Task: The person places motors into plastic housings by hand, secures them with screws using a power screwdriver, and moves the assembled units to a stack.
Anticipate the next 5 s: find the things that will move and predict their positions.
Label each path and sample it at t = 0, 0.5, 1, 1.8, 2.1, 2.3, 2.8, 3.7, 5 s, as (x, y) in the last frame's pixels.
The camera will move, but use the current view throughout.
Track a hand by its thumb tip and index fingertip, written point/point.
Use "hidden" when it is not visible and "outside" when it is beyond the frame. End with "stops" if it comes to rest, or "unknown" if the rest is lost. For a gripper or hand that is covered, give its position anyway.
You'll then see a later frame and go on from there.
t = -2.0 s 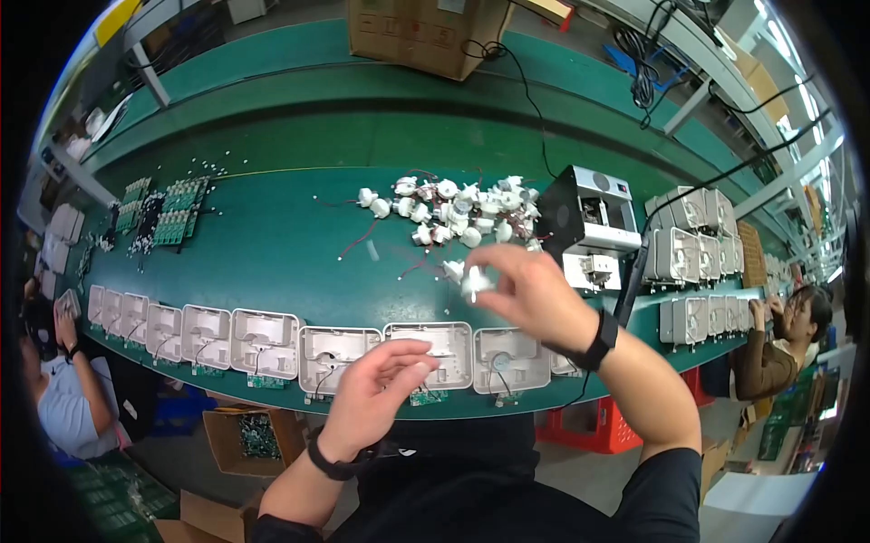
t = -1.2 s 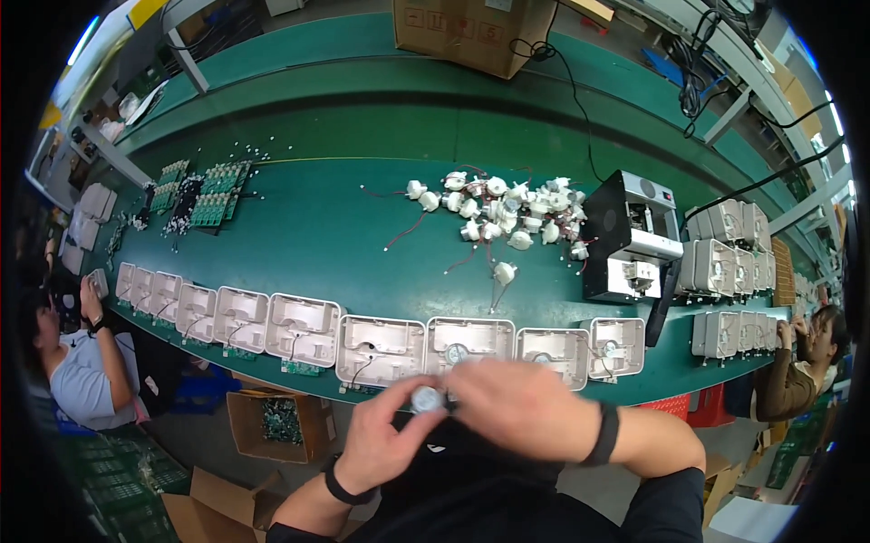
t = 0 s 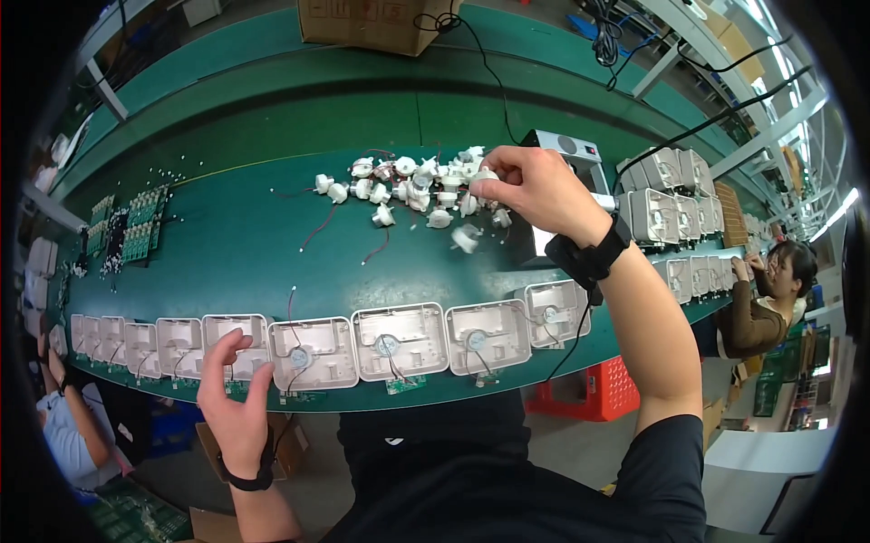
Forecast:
small white wired motor: (483, 178) (479, 236) (397, 359) (227, 369) (227, 356) (235, 353) stops
small white wired motor: (466, 239) (501, 274) (501, 274) (506, 274) (492, 291) (478, 306) (416, 374) (342, 446) (177, 354)
left hand: (266, 370)/(239, 338) (401, 378)/(391, 350) (412, 375)/(406, 337) (238, 378)/(224, 360) (232, 371)/(223, 353) (237, 365)/(231, 346) (234, 369)/(216, 340) (360, 447)/(355, 406) (193, 362)/(181, 343)
right hand: (483, 194)/(490, 177) (474, 243)/(476, 220) (406, 368)/(398, 340) (509, 268)/(506, 259) (514, 272)/(511, 251) (531, 280)/(526, 249) (426, 395)/(409, 356) (363, 415)/(369, 406) (562, 359)/(571, 345)

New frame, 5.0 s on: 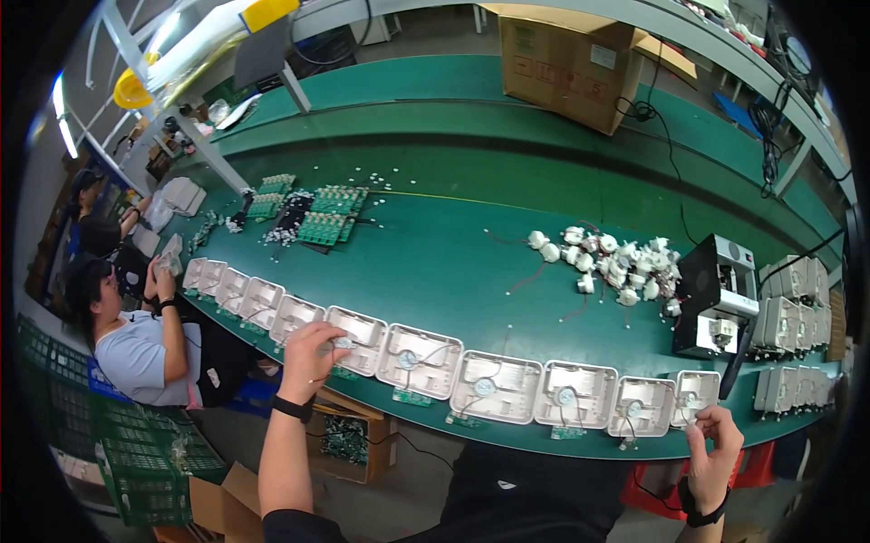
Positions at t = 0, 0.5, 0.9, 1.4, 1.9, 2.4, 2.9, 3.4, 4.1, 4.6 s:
black power screwdriver: (737, 361) (737, 361) (765, 344) (826, 330) (803, 374) (780, 386) (774, 383) (774, 380) (822, 369) (796, 397)
small white wired motor: (484, 388) (484, 388) (484, 388) (484, 388) (484, 388) (484, 388) (484, 388) (484, 388) (536, 396) (557, 397)
small white wired motor: (406, 358) (406, 358) (406, 358) (406, 358) (406, 358) (406, 358) (406, 358) (406, 358) (457, 372) (484, 374)
small white wired motor: (341, 343) (340, 336) (346, 338) (346, 338) (346, 338) (346, 338) (346, 338) (346, 338) (393, 353) (411, 356)
white plastic housing: (696, 398) (696, 398) (696, 398) (696, 398) (696, 398) (696, 398) (696, 398) (696, 398) (731, 388) (736, 389)
white plastic housing: (642, 407) (642, 407) (642, 407) (642, 407) (642, 407) (642, 407) (642, 407) (642, 407) (685, 409) (694, 405)
white plastic housing: (575, 395) (575, 395) (575, 395) (575, 395) (575, 395) (575, 395) (575, 395) (575, 395) (622, 401) (635, 400)
white plastic housing: (496, 387) (496, 387) (496, 387) (496, 387) (496, 387) (496, 387) (496, 387) (496, 387) (546, 394) (564, 395)
white plastic housing: (419, 361) (419, 361) (419, 361) (419, 361) (419, 361) (419, 361) (419, 361) (419, 361) (470, 371) (493, 374)
white plastic housing: (353, 339) (353, 339) (349, 336) (350, 337) (349, 335) (348, 334) (346, 333) (344, 333) (392, 346) (391, 350)
left hand: (345, 355)/(340, 334) (329, 345)/(323, 318) (337, 355)/(331, 350) (348, 355)/(344, 353) (352, 356)/(345, 355) unknown
right hand: (691, 432)/(701, 420) (752, 348)/(761, 343) (747, 337)/(752, 330) (804, 312)/(805, 306) (780, 382)/(784, 376) (749, 386)/(756, 379) (737, 372)/(747, 368) (737, 368)/(744, 364) (788, 366)/(787, 363) (762, 390)/(769, 383)

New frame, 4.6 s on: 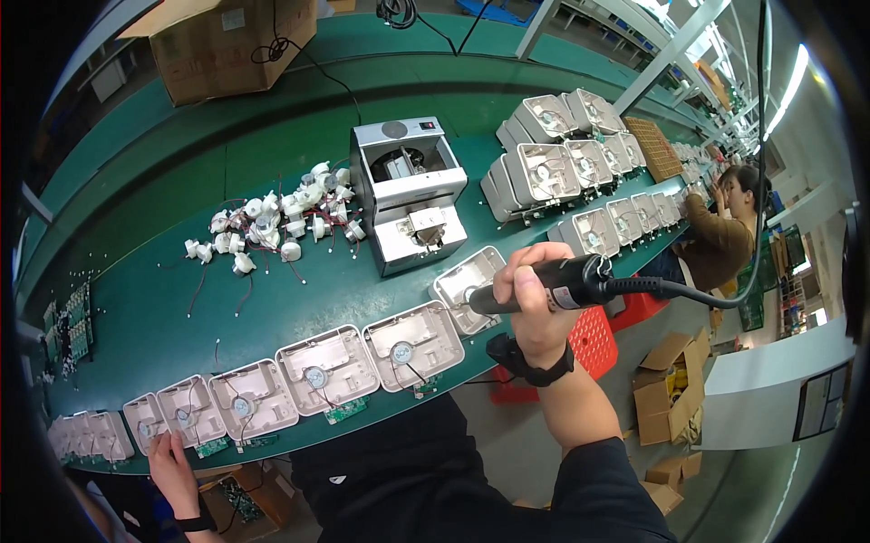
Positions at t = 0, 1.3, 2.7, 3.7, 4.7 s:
black power screwdriver: (546, 288) (551, 363) (523, 307) (483, 291) (512, 280)
small white wired motor: (241, 407) (241, 407) (241, 407) (241, 407) (284, 377)
small white wired motor: (183, 418) (183, 418) (183, 418) (183, 418) (212, 389)
small white wired motor: (145, 428) (145, 428) (145, 428) (145, 428) (163, 404)
white plastic housing: (413, 345) (413, 345) (413, 345) (413, 345) (443, 300)
white plastic housing: (328, 369) (328, 369) (328, 369) (328, 369) (378, 337)
white plastic housing: (253, 399) (253, 399) (253, 399) (253, 399) (296, 369)
white plastic housing: (192, 411) (192, 411) (192, 411) (192, 411) (222, 383)
white plastic housing: (147, 421) (158, 419) (148, 408) (150, 408) (171, 397)
left hand: (171, 437)/(169, 438) (185, 434)/(183, 437) (174, 413)/(172, 424) (176, 410)/(175, 422) (201, 395)/(199, 410)
right hand: (518, 273)/(528, 259) (545, 351)/(549, 336) (495, 291)/(500, 276) (446, 284)/(456, 272) (476, 273)/(485, 258)

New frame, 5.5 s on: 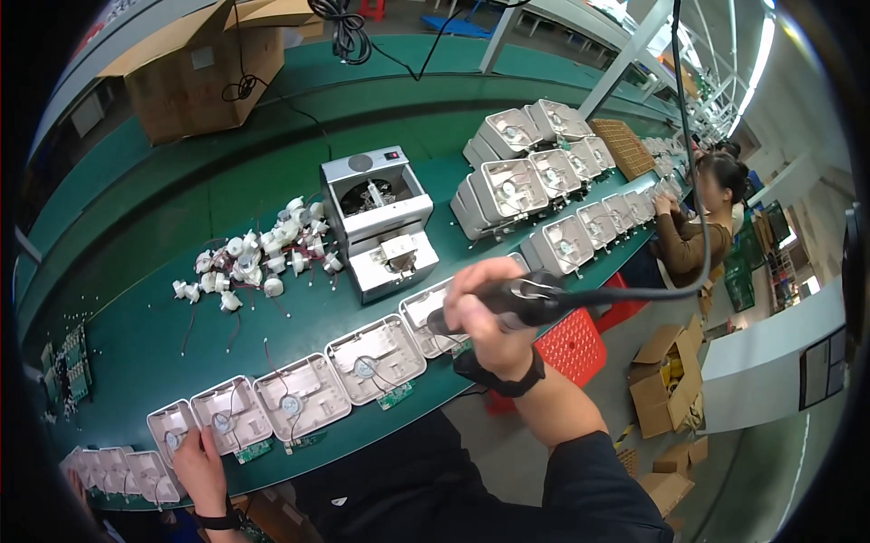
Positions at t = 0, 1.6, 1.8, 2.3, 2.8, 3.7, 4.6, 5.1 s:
black power screwdriver: (500, 305) (451, 324) (504, 241) (442, 355) (427, 359) (444, 267) (410, 335) (436, 289)
white plastic housing: (174, 432) (191, 424) stops
left hand: (203, 426)/(202, 441) (224, 421)/(221, 435) stops
right hand: (463, 298)/(473, 283) (411, 325)/(420, 309) (478, 216)/(483, 203) (409, 367)/(418, 328) (378, 370)/(388, 343) (421, 243)/(425, 232) (379, 332)/(385, 309) (420, 258)/(421, 246)

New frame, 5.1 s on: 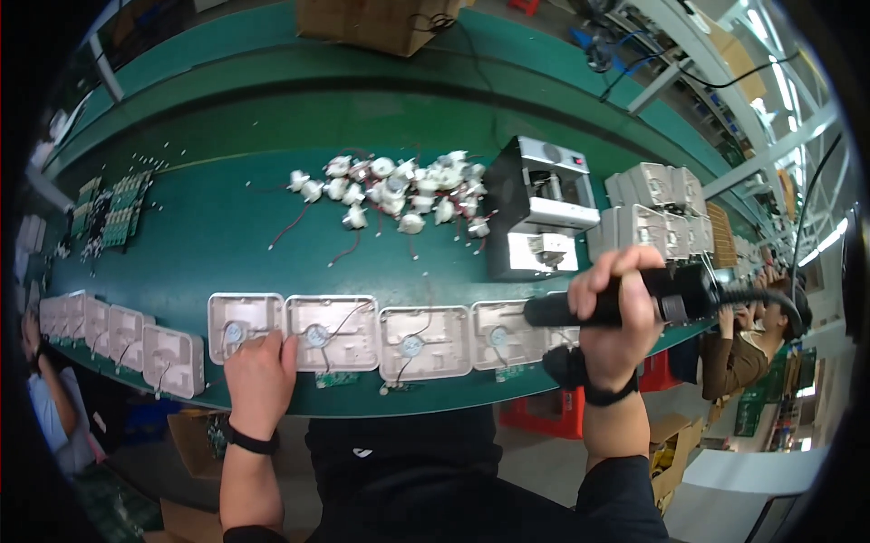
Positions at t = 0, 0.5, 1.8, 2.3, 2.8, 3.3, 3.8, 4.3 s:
black power screwdriver: (625, 299) (467, 361) (433, 347) (337, 406) (281, 408) (304, 401) (488, 409) (558, 343)
small white wired motor: (411, 346) (411, 346) (411, 346) (411, 346) (402, 338) (555, 316) hidden hidden
white plastic housing: (506, 333) (506, 333) (506, 333) (506, 333) (513, 333) (637, 313) stops
white plastic housing: (424, 342) (424, 342) (424, 342) (424, 342) (421, 340) (573, 319) (603, 318) (603, 318)
left hand: (291, 337)/(278, 351) (296, 338)/(283, 353) (299, 338)/(284, 351) (395, 462)/(388, 411) (333, 458)/(329, 434) (349, 453)/(344, 430) (458, 462)/(449, 427) (293, 349)/(278, 346)
right hand: (626, 268)/(625, 258) (408, 368)/(418, 334) (374, 359)/(382, 340) (317, 462)/(329, 404) (458, 344)/(471, 355) (602, 320)/(607, 331) (469, 444)/(473, 382) (522, 338)/(551, 312)

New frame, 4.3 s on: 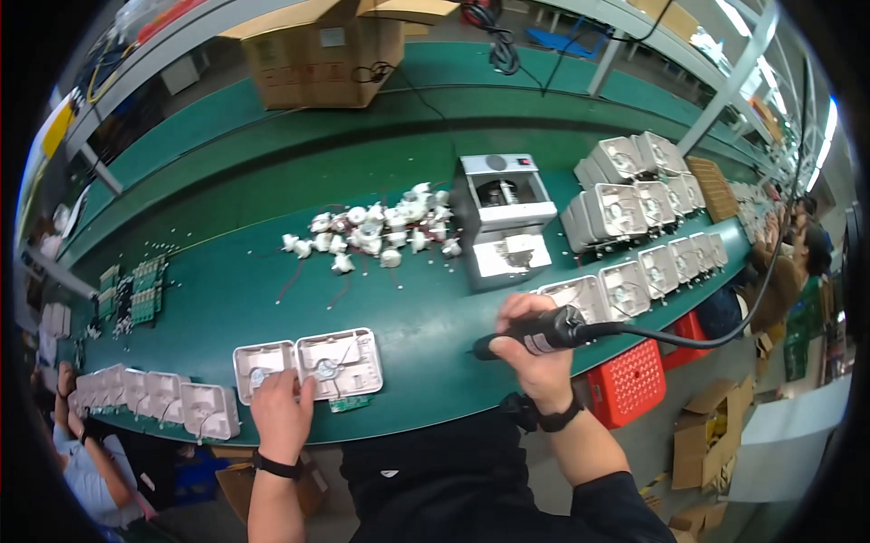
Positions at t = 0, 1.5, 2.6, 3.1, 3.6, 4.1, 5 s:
black power screwdriver: (533, 335) (538, 314) (567, 297) (512, 318) (608, 244) (558, 294) (468, 325)
small white wired motor: (326, 368) (459, 326) (459, 326) (459, 326) (459, 326) hidden hidden
small white wired motor: (258, 376) (382, 348) (382, 348) (382, 348) (395, 350) (405, 352) (405, 352)
white plastic housing: (340, 364) (470, 330) (478, 324) (466, 326) (473, 321) (473, 321) hidden
white plastic housing: (266, 371) (388, 346) (402, 348) (403, 351) (404, 345) (423, 349) (419, 347)
left hand: (313, 383)/(300, 383) (457, 379)/(459, 341) (448, 377)/(462, 356) (451, 378)/(461, 356) (432, 382)/(425, 345) (404, 366)/(373, 332) (409, 364)/(379, 325)
right hand: (496, 337)/(521, 308) (497, 308)/(511, 290) (541, 285)/(551, 268) (466, 319)/(482, 296) (587, 218)/(592, 215) (530, 286)/(539, 263) (431, 321)/(442, 305)

